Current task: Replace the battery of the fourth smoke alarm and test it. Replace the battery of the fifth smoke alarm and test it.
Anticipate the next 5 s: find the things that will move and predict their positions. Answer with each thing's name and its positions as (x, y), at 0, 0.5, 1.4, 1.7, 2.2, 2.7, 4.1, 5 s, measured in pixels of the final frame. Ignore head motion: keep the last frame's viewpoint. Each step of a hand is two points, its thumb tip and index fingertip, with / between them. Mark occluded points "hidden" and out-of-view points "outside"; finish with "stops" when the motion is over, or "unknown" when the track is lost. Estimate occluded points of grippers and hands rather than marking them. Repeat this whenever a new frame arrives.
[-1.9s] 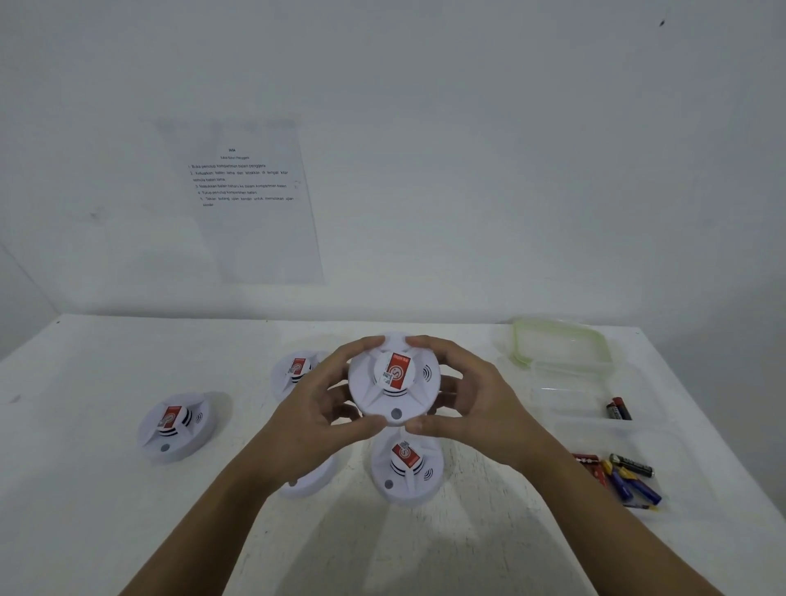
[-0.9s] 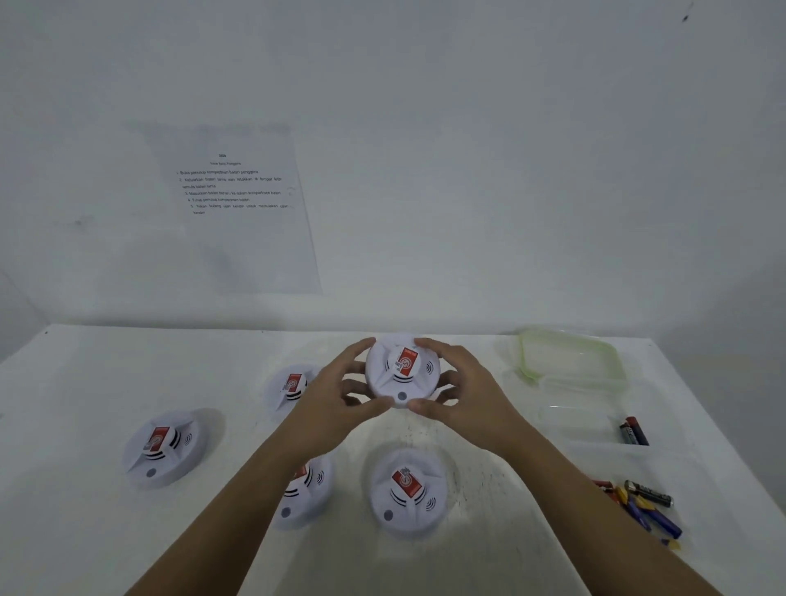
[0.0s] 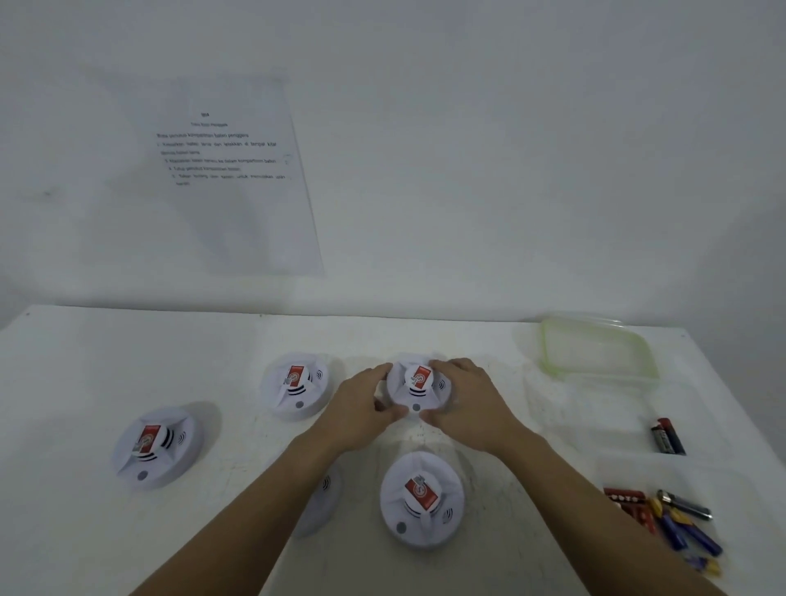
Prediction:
white round smoke alarm: (157, 446) (157, 446) (153, 436) (195, 409) (400, 429) (556, 457) (574, 486) (576, 483)
left hand: (409, 405)/(405, 370) (170, 442)/(163, 425) (143, 440)/(146, 406) (215, 452)/(193, 360) (424, 472)/(393, 358) (560, 487)/(533, 386) (593, 553)/(556, 407) (597, 548)/(564, 409)
right hand: (419, 411)/(422, 372) (249, 425)/(247, 401) (188, 417)/(183, 393) (226, 379)/(233, 359) (430, 410)/(412, 375) (565, 454)/(544, 396) (558, 509)/(574, 435) (560, 505)/(561, 413)

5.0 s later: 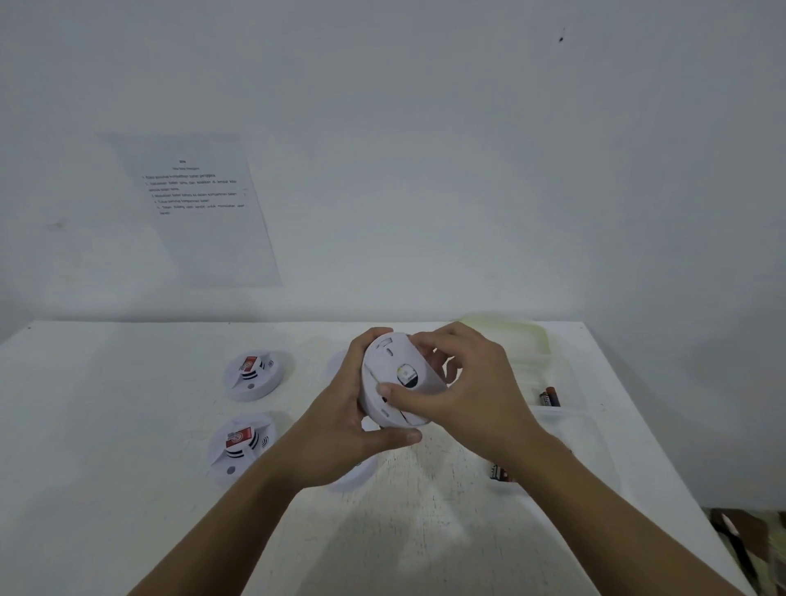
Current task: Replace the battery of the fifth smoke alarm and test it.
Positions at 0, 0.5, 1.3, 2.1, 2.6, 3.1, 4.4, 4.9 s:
white round smoke alarm: (397, 380) (399, 382) (393, 377) (351, 384) (344, 392) (347, 409) (393, 375) (397, 373)
white plastic back cover plate: (407, 379) (407, 380) (408, 374) (429, 393) (413, 476) (418, 498) stops
black Eveready AA battery: hidden hidden hidden (360, 389) (357, 396) (358, 417) hidden hidden
blue and red AA battery: hidden hidden hidden (368, 401) (364, 407) (366, 430) hidden hidden
left hand: (420, 431)/(400, 339) (421, 430)/(400, 338) (411, 428)/(397, 334) (368, 439)/(343, 346) (365, 447)/(339, 352) (364, 467)/(341, 368) (414, 428)/(388, 333) (414, 426)/(391, 332)
right hand: (380, 390)/(400, 343) (373, 382)/(400, 355) (381, 378)/(397, 344) (438, 376)/(440, 370) (421, 479)/(412, 480) (416, 484)/(412, 482) (395, 395)/(418, 371) (397, 394)/(420, 372)

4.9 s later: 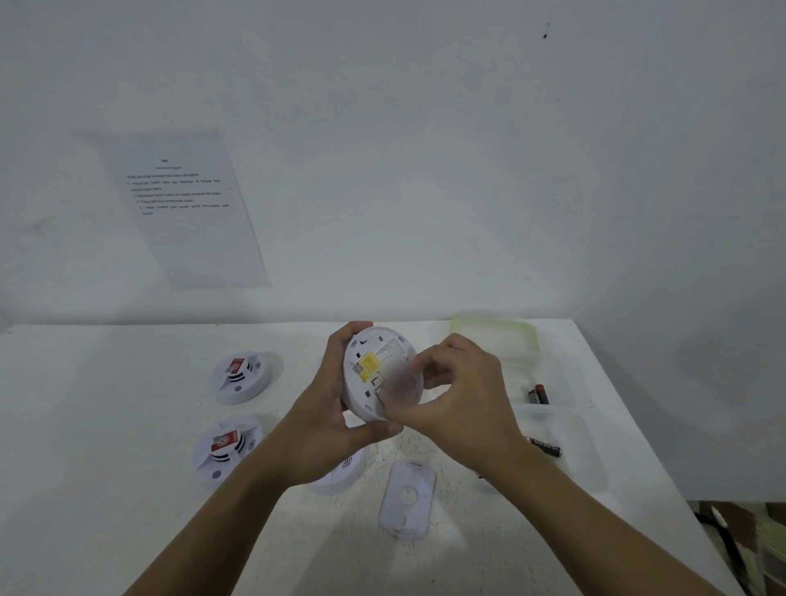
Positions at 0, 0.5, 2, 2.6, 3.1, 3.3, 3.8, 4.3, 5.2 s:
white round smoke alarm: (382, 374) (379, 375) (417, 377) (446, 370) (467, 373) (461, 382) (469, 395) (464, 379) (468, 385)
black Eveready AA battery: hidden (390, 387) (428, 384) (461, 378) (510, 362) (532, 406) hidden hidden hidden
blue and red AA battery: hidden (395, 400) (435, 394) (462, 394) (484, 395) (477, 401) (487, 415) (483, 397) (487, 395)
left hand: (399, 426)/(376, 332) (396, 430)/(371, 334) (435, 420)/(419, 340) (467, 416)/(451, 333) (483, 426)/(463, 333) (476, 434)/(457, 342) (484, 450)/(465, 355) (487, 433)/(458, 337) (491, 435)/(468, 343)
right hand: (381, 395)/(405, 371) (393, 377)/(405, 372) (416, 399)/(421, 381) (464, 386)/(451, 377) (522, 345)/(517, 339) (535, 388)/(533, 390) (529, 417)/(527, 423) (477, 401)/(492, 387) (480, 393)/(492, 373)

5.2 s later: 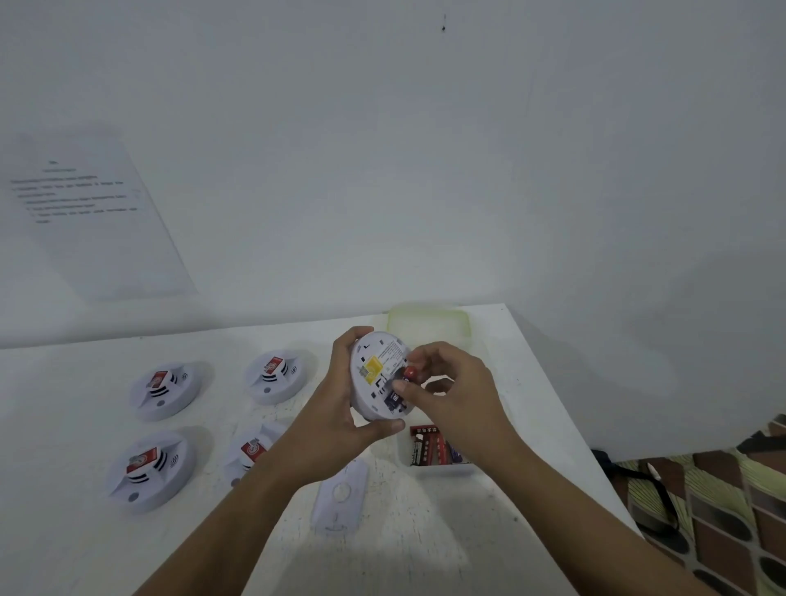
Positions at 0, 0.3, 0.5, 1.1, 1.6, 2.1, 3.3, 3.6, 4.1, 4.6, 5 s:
white round smoke alarm: (382, 376) (388, 372) (392, 370) (379, 377) (378, 375) (377, 362) (364, 350) (356, 356) (351, 356) (357, 364) (355, 352)
blue and red AA battery: (402, 385) (407, 383) (421, 369) (464, 431) (477, 434) stops
black AA battery: (465, 380) (465, 380) (465, 380) (465, 380) (465, 380) (465, 380) (396, 339) (381, 367) (372, 375) (375, 378) (370, 365)
left hand: (406, 423)/(380, 335) (410, 418)/(385, 330) (412, 415)/(386, 328) (398, 425)/(373, 338) (396, 423)/(371, 335) (395, 406)/(374, 327) (389, 394)/(353, 316) (389, 404)/(345, 315) (383, 404)/(343, 311) (381, 410)/(351, 324) (376, 394)/(349, 317)
right hand: (395, 383)/(407, 363) (406, 378)/(416, 365) (428, 358)/(435, 345) (470, 418)/(464, 417) (460, 366)/(452, 363) (461, 357)/(458, 357) (397, 330)/(411, 327) (380, 353)/(389, 344) (371, 359)/(379, 362) (390, 356)/(382, 361) (455, 357)/(457, 351)

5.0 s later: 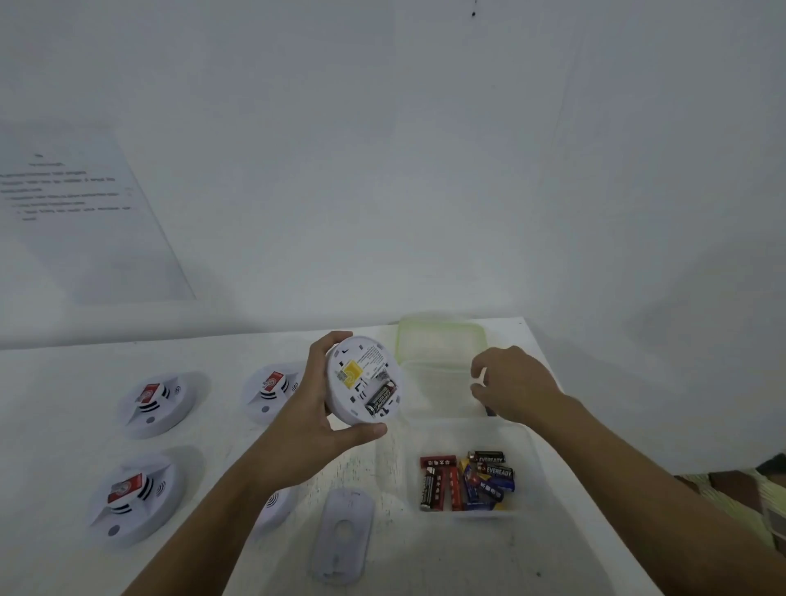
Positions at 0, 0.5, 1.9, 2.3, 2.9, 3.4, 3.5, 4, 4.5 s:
white round smoke alarm: (364, 381) (367, 369) (358, 407) (369, 409) (357, 417) (285, 443) (254, 448) (223, 473) (230, 445)
white plastic back cover plate: (343, 535) (343, 535) (343, 535) (343, 535) (343, 535) (343, 535) (343, 535) (338, 535) (344, 430)
black AA battery: (381, 398) (385, 381) hidden (393, 442) (380, 452) (304, 470) (275, 474) (239, 499) (251, 465)
blue and red AA battery: (490, 409) hidden (374, 432) (384, 425) (369, 435) (293, 457) (264, 463) (227, 487) (237, 455)
left hand: (386, 430)/(358, 340) (387, 414)/(362, 333) (390, 467)/(360, 358) (396, 474)/(364, 353) (386, 484)/(352, 356) (307, 509)/(279, 391) (278, 517)/(250, 400) (244, 539)/(219, 419) (255, 510)/(224, 395)
right hand: (473, 382)/(474, 374) (481, 389)/(467, 386) (377, 424)/(371, 416) (372, 432)/(385, 379) (367, 420)/(391, 374) (337, 411)/(342, 418) (347, 435)/(351, 444) (332, 567)/(341, 499) (333, 418)/(322, 419)

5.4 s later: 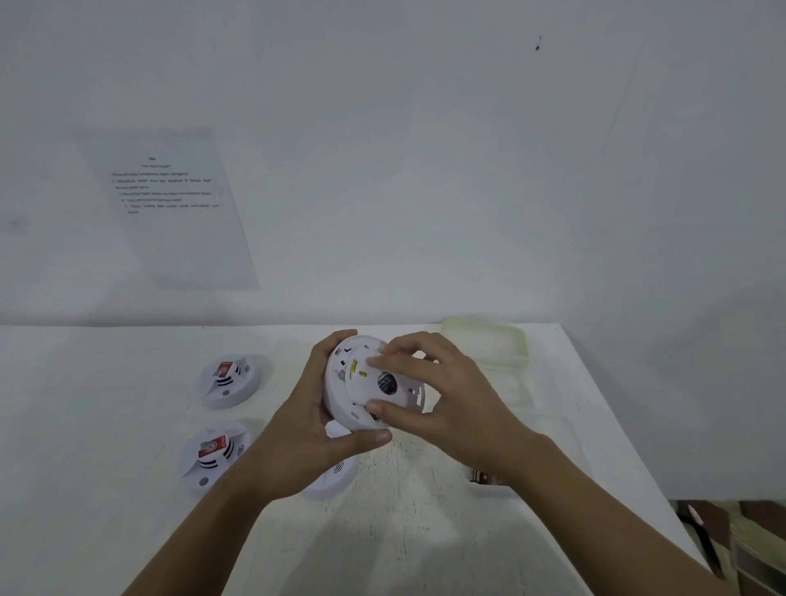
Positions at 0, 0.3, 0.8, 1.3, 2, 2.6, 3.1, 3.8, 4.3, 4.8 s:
white round smoke alarm: (366, 383) (367, 378) (370, 373) (365, 368) (371, 370) (369, 370) (374, 366) (367, 358) (363, 370) (375, 358)
white plastic back cover plate: (386, 385) (380, 373) (378, 368) (372, 366) (378, 367) (376, 367) (381, 360) (376, 353) (371, 367) hidden
left hand: (384, 436)/(360, 340) (389, 428)/(359, 334) (395, 419)/(361, 329) (392, 412)/(356, 324) (394, 416)/(372, 327) (393, 413)/(369, 324) (402, 409)/(375, 321) (399, 401)/(364, 311) (396, 415)/(363, 322) (382, 402)/(362, 328)
right hand: (373, 401)/(370, 359) (366, 384)/(368, 352) (362, 375)/(367, 344) (356, 375)/(356, 347) (357, 368)/(381, 341) (354, 359)/(383, 350) (351, 354)/(386, 342) (349, 357)/(397, 350) (354, 362)/(390, 370) (407, 322)/(367, 336)

